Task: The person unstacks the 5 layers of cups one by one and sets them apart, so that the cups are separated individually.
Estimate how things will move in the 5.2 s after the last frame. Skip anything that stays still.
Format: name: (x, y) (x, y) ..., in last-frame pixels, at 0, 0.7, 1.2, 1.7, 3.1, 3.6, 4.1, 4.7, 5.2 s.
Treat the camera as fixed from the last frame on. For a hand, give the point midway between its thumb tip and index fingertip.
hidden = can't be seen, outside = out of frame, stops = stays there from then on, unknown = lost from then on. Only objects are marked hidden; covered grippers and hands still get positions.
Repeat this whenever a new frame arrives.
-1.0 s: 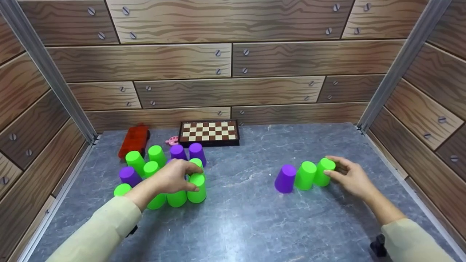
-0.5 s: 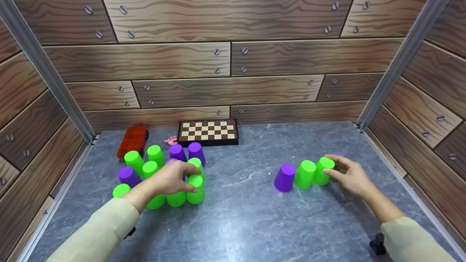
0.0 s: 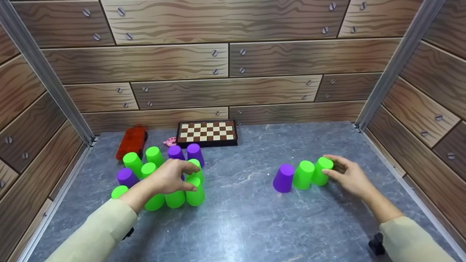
purple plastic cup: (283, 178) (283, 178) (284, 179) (263, 168) (213, 154) stops
left hand: (207, 182) (286, 167) (296, 173) (275, 162) (224, 150) (225, 152) (225, 153) (239, 145) (305, 162)

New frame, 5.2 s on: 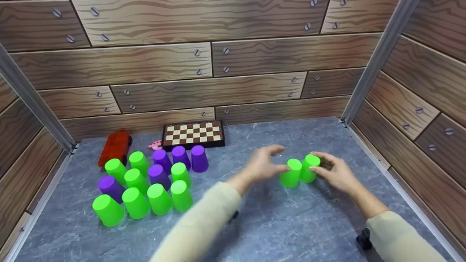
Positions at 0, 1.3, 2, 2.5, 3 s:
green plastic cup: (291, 173) (223, 189) (210, 195) stops
green plastic cup: (309, 168) (308, 168) (279, 162) (227, 165) (214, 169)
left hand: (292, 160) (235, 184) (221, 190) stops
right hand: (315, 163) (314, 163) (286, 157) (234, 160) (219, 164)

